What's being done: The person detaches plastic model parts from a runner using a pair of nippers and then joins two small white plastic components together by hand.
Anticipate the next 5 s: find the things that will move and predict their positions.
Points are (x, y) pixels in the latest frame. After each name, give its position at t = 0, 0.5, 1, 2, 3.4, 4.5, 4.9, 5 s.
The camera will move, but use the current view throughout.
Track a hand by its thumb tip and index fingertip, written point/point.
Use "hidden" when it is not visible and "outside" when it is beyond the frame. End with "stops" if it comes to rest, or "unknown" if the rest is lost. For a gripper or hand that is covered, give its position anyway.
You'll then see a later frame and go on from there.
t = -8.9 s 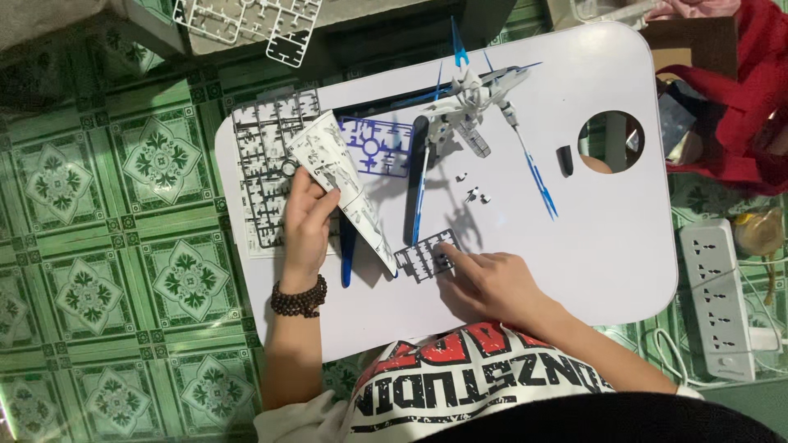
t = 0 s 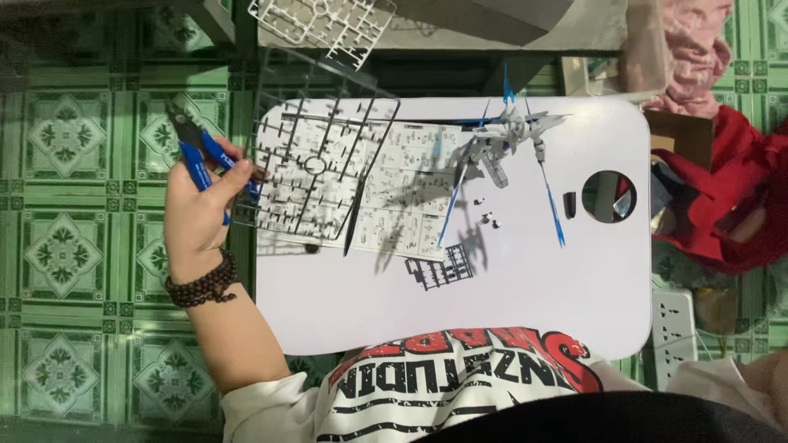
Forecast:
blue-handled nippers: (201, 148) (207, 124) (207, 103) (172, 123) (204, 197) (230, 204) (326, 62) (382, 10)
large dark gray runner: (316, 160) (340, 100) (335, 72) (300, 84) (318, 175) (330, 178) stops
left hand: (248, 161)/(230, 150) (263, 121)/(242, 109) (260, 103)/(243, 85) (208, 116)/(192, 95) (225, 184)/(219, 179) (244, 203)/(232, 194) (367, 69)/(355, 43) (427, 18)/outside

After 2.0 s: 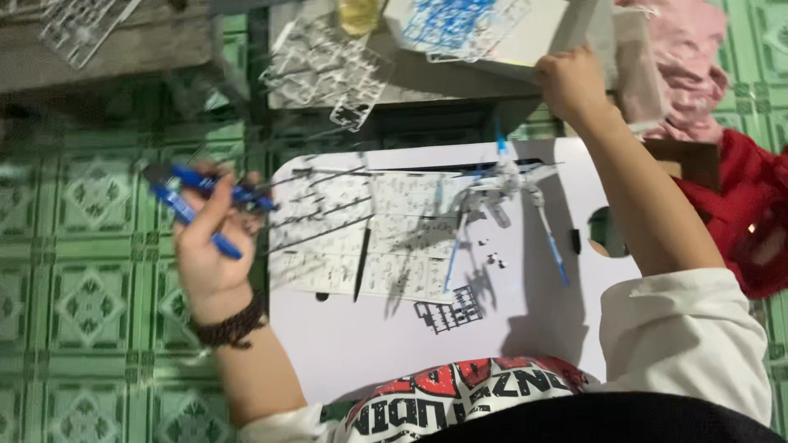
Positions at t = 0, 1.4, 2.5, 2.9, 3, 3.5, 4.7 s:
blue-handled nippers: (195, 199) (223, 252) (247, 256) (333, 136) (382, 90) (403, 9) (340, 76)
large dark gray runner: (308, 197) (306, 235) (322, 237) stops
translucent blue runners: (452, 21) outside (571, 10) (537, 21) (525, 29) (494, 17) (300, 47)
stack of white runners: (474, 33) outside outside outside (557, 2) (555, 19) (517, 9)
left hand: (227, 190)/(212, 173) (242, 238)/(237, 233) (260, 254)/(249, 245) (371, 138)/(359, 115) (424, 93)/(415, 76) (452, 14)/(434, 4) (325, 41)/(341, 34)
right hand: (549, 78)/(546, 84) outside (633, 18)/outside (604, 27)/outside (593, 32)/outside (581, 34)/outside (559, 51)/outside

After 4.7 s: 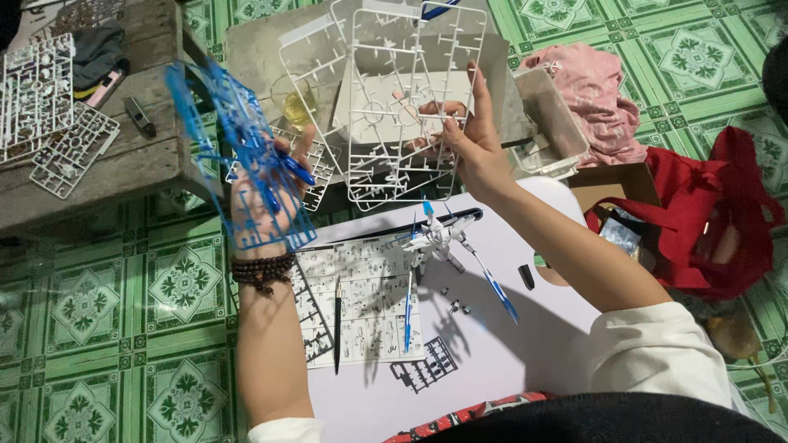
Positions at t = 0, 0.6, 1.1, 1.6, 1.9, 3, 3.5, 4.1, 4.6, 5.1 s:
blue-handled nippers: (273, 172) (276, 158) (277, 165) (274, 151) (293, 103) (260, 200) (217, 203) (208, 179) (169, 215) (109, 380)
translucent blue runners: (240, 154) (323, 135) (261, 138) (287, 122) (373, 127) (423, 113) (418, 109) (404, 119) stops
stack of white runners: (394, 105) (395, 104) (382, 114) (392, 112) (406, 114) (433, 113) (421, 110) (406, 124) stops
white runner with round hub: (295, 160) (295, 160) (295, 160) (295, 160) (295, 160) (295, 160) (295, 160) (275, 165) (231, 174) (246, 349)
left hand: (256, 148)/(268, 141) (295, 150)/(292, 146) (275, 152)/(283, 144) (284, 134)/(298, 127) (318, 96)/(308, 87) (280, 203)/(273, 200) (241, 200)/(227, 200) (229, 181)/(223, 186) (187, 204)/(186, 200) (158, 365)/(159, 344)
right hand: (443, 125)/(476, 66) (439, 131)/(441, 87) (432, 125)/(433, 80) (449, 110)/(453, 68) (448, 88)/(464, 51) (447, 102)/(465, 96) (446, 104)/(463, 92) (442, 110)/(442, 92) (486, 127)/(481, 120) (404, 362)/(376, 282)

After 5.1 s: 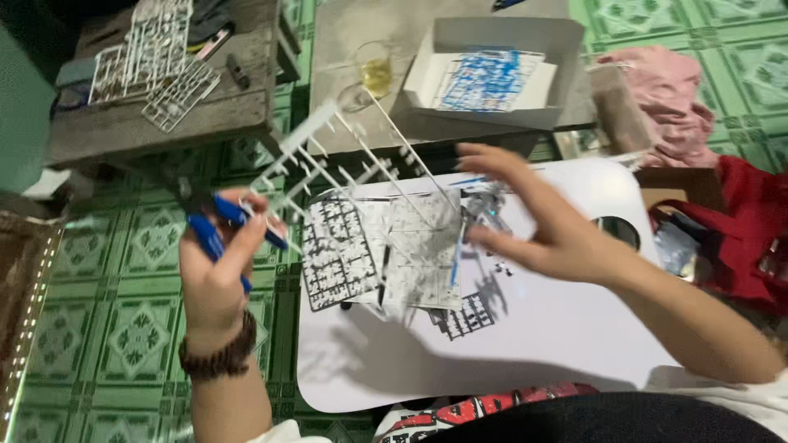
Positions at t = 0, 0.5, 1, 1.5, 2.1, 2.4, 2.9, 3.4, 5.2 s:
blue-handled nippers: (219, 224) (287, 257) (344, 233) (347, 211) (347, 305) (374, 324) (381, 321) (365, 320) (365, 320)
white runner with round hub: (357, 185) (469, 280) (512, 263) (518, 251) (457, 204) (456, 194) (493, 171) (552, 100) hidden
left hand: (261, 218)/(262, 203) (314, 250)/(312, 226) (345, 231)/(338, 197) (343, 211)/(350, 189) (352, 316)/(332, 303) (379, 341)/(350, 322) (383, 337)/(355, 320) (317, 250)/(279, 245) (383, 248)/(369, 246)
right hand: (476, 238)/(464, 162) (488, 293)/(467, 241) (508, 288)/(483, 232) (518, 307)/(502, 220) (516, 271)/(511, 190) (512, 263)/(512, 180) (540, 254)/(549, 167) (596, 116)/(612, 73) (510, 84)/(499, 87)

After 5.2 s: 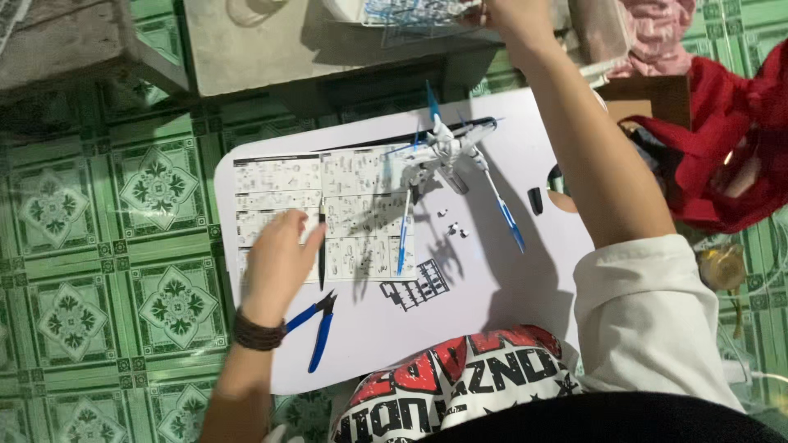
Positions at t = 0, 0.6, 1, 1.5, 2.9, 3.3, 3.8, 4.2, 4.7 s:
blue-handled nippers: (316, 322) (316, 322) (316, 322) (319, 331) (434, 299) (439, 294) (450, 293) (449, 298) (467, 317)
small dark gray runner: (415, 285) (415, 285) (413, 287) (431, 303) (450, 259) (452, 261) (462, 269) (463, 270) (461, 287)
black hobby knife: (321, 246) (325, 253) (351, 230) (335, 249) stops
left hand: (324, 227)/(308, 224) (315, 266)/(316, 264) (347, 247)/(341, 243) (336, 340)/(294, 314) (431, 312)/(435, 299) (435, 319)/(430, 284) (439, 327)/(433, 283) (435, 326)/(425, 288) (431, 323)/(435, 294)
right hand: outside (560, 368)/(556, 378) (444, 301)/(428, 259) (445, 327)/(450, 290) (452, 279)/(460, 248) (456, 281)/(467, 255) (462, 287)/(476, 268) (461, 290)/(479, 269) (472, 309)/(472, 269)

